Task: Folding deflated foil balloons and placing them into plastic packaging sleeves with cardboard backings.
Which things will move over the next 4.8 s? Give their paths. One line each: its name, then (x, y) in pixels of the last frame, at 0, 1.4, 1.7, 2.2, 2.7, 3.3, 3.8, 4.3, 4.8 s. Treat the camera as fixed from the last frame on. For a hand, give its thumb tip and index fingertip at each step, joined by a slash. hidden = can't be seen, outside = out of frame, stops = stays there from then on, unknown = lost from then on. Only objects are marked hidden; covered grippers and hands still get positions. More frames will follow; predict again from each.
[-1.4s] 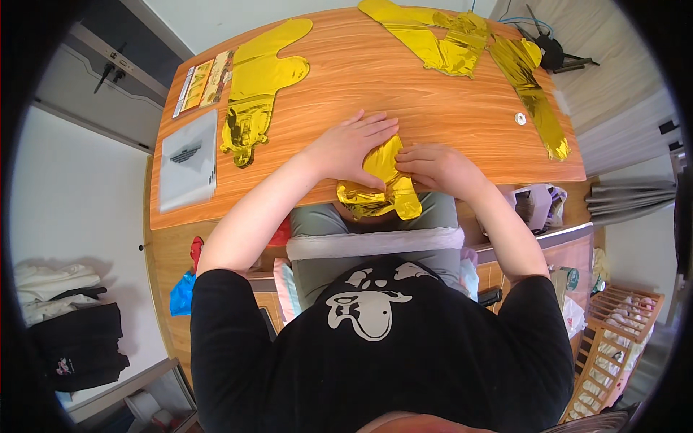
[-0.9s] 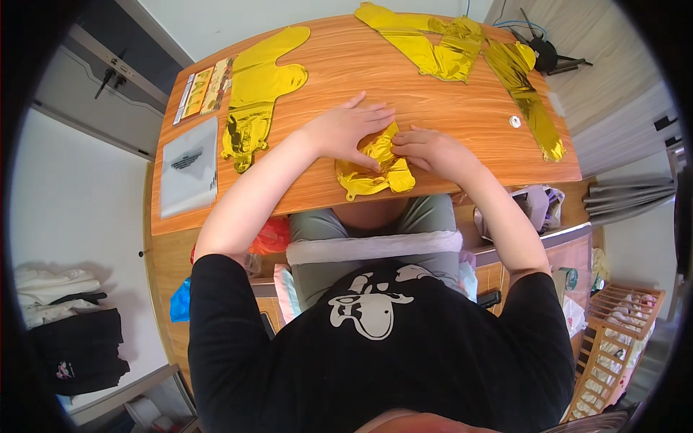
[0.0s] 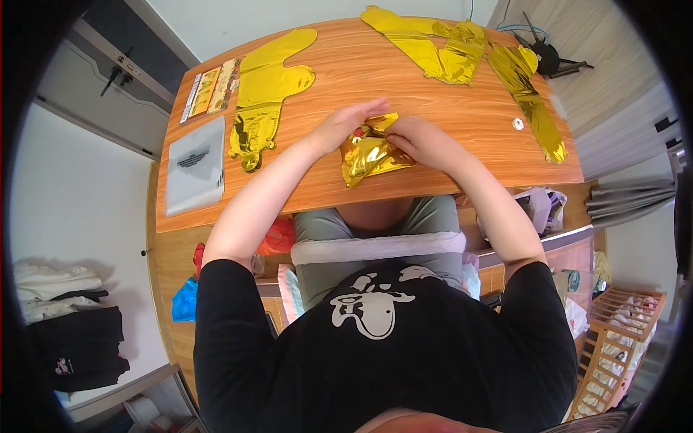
folded gold foil balloon: (374, 152) (382, 163) (384, 163) (386, 158) (380, 158) (379, 158) (379, 154) (384, 156) (396, 155)
left hand: (369, 121)/(386, 99) (374, 161)/(385, 132) (373, 160)/(386, 132) unknown
right hand: (392, 141)/(388, 134) (398, 160)/(393, 150) (408, 196)/(394, 159) (396, 172)/(397, 168) (390, 138)/(394, 139) (385, 139)/(391, 140) (386, 139)/(391, 140) (406, 171)/(396, 156) (391, 179)/(388, 169)

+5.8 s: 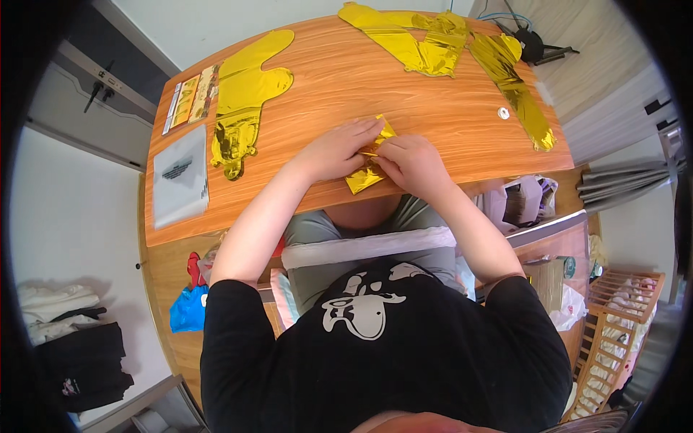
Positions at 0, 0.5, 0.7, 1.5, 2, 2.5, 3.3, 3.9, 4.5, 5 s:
folded gold foil balloon: (370, 156) (363, 149) (358, 148) (367, 146) (367, 144) (362, 146) (359, 147) stops
left hand: (359, 154)/(385, 123) (330, 134)/(326, 107) (344, 143)/(325, 119) (349, 134)/(341, 113) (351, 145)/(345, 121) (338, 145)/(330, 124) (334, 155)/(322, 138) (334, 173)/(328, 152) (338, 188)/(337, 178) (338, 209)/(334, 187)
right hand: (380, 164)/(382, 155) (374, 140)/(380, 136) (374, 130)/(383, 131) (377, 126)/(385, 128) (380, 123)/(386, 125) (367, 155)/(364, 143) (371, 152)/(366, 143) (358, 162)/(364, 149) (347, 153)/(339, 137) (351, 161)/(335, 161)

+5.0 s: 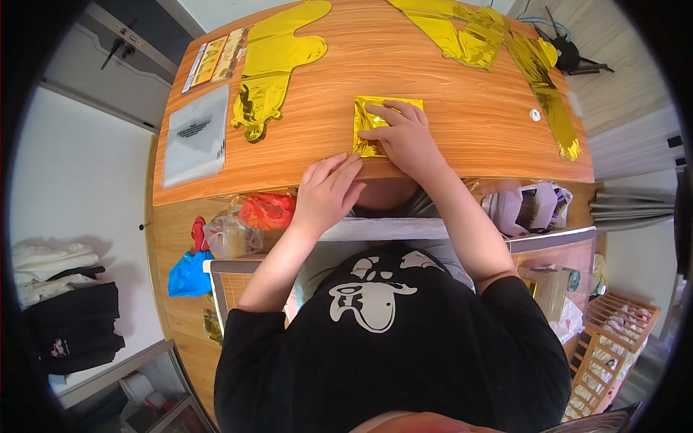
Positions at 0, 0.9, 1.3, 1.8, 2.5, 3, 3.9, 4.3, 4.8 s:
folded gold foil balloon: (387, 127) (388, 126) (387, 126) (390, 127) (385, 126) (379, 136) (398, 156) stops
printed cardboard backing: (214, 58) (214, 58) (214, 58) (214, 58) (214, 58) (214, 58) (214, 58) (216, 59) (211, 43)
left hand: (360, 185)/(359, 161) (357, 148)/(360, 128) (371, 128)/(381, 96) (370, 130)/(381, 105) (366, 132)/(384, 110) (350, 141)/(353, 102) (236, 54)/(225, 52) (240, 57)/(233, 58) (207, 45)/(207, 46)
right hand: (379, 137)/(363, 135) (379, 132)/(368, 127) (383, 120)/(382, 108) (435, 111)/(428, 104) (381, 152)/(380, 129) (371, 176)/(371, 142) (404, 185)/(395, 178) (406, 185)/(396, 178) (411, 183)/(402, 176)

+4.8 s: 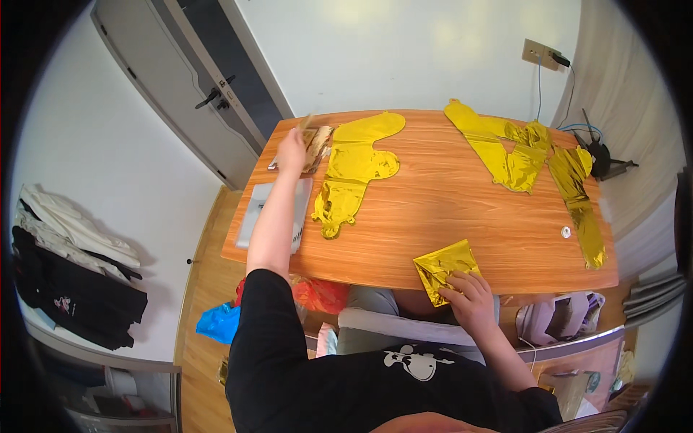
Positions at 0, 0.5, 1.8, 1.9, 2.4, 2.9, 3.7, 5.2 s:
folded gold foil balloon: (447, 272) (500, 262) (545, 288) (525, 272) (456, 234) (456, 243) (457, 247) (453, 242)
printed cardboard backing: (302, 132) (347, 127) (457, 235) (455, 231) (448, 232) (453, 236) stops
left hand: (299, 134)/(298, 134) (309, 137)/(307, 126) (484, 227)/(481, 221) (453, 231)/(454, 221) (424, 245)/(425, 217) (451, 259)/(460, 226) unknown
right hand: (451, 296)/(444, 290) (515, 276)/(516, 268) (563, 286)/(562, 277) (543, 266)/(540, 258) (469, 222)/(474, 215) (466, 231)/(473, 208) (463, 271)/(472, 222) (432, 267)/(457, 216)

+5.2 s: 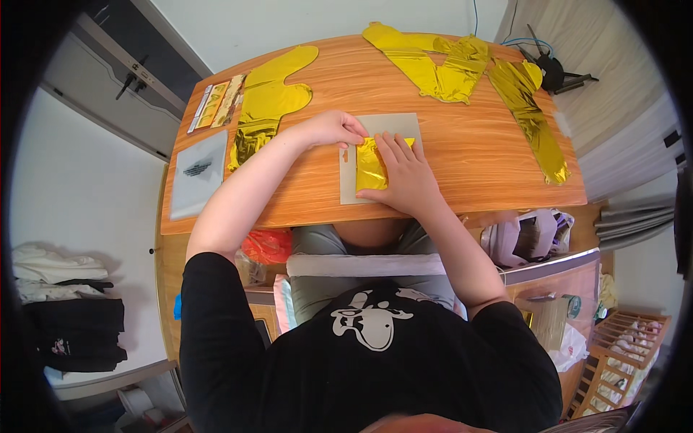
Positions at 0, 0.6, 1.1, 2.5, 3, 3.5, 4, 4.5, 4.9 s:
left hand: (363, 140)/(365, 138) (364, 137)/(360, 144) (372, 139)/(371, 139) (365, 136)/(367, 129) (364, 135)/(359, 128) (355, 148)/(353, 135) (359, 177)/(356, 139) (234, 166)/(226, 149) (200, 192)/(192, 183)
right hand: (361, 194)/(380, 135) (359, 193)/(379, 134) (361, 193)/(379, 137) (358, 192)/(374, 136) (358, 193)/(366, 137) (357, 195)/(367, 138) (357, 195)/(370, 137) stops

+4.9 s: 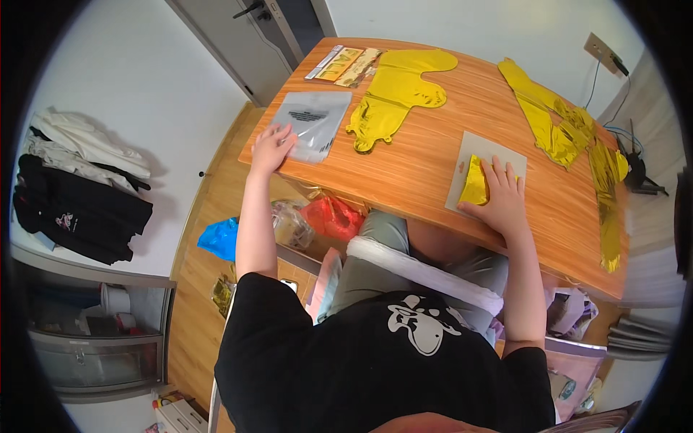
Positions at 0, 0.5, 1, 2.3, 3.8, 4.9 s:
folded gold foil balloon: (485, 184) (484, 188) (494, 189) (494, 187) (501, 183) (491, 208)
printed cardboard backing: (487, 176) (487, 176) (495, 185) (497, 183) (507, 182) (503, 196)
clear plastic sleeve: (305, 124) (307, 123) (389, 154) (398, 181) (420, 174) (434, 171)
left hand: (296, 139)/(289, 127) (292, 96)/(292, 88) (436, 166)/(434, 160) (456, 196)/(456, 170) (459, 188)/(453, 159) (471, 178)/(462, 154)
right hand: (464, 207)/(485, 160) (463, 212)/(486, 165) (487, 207)/(498, 166) (477, 200)/(503, 167) (483, 183)/(515, 165) (480, 206)/(498, 184)

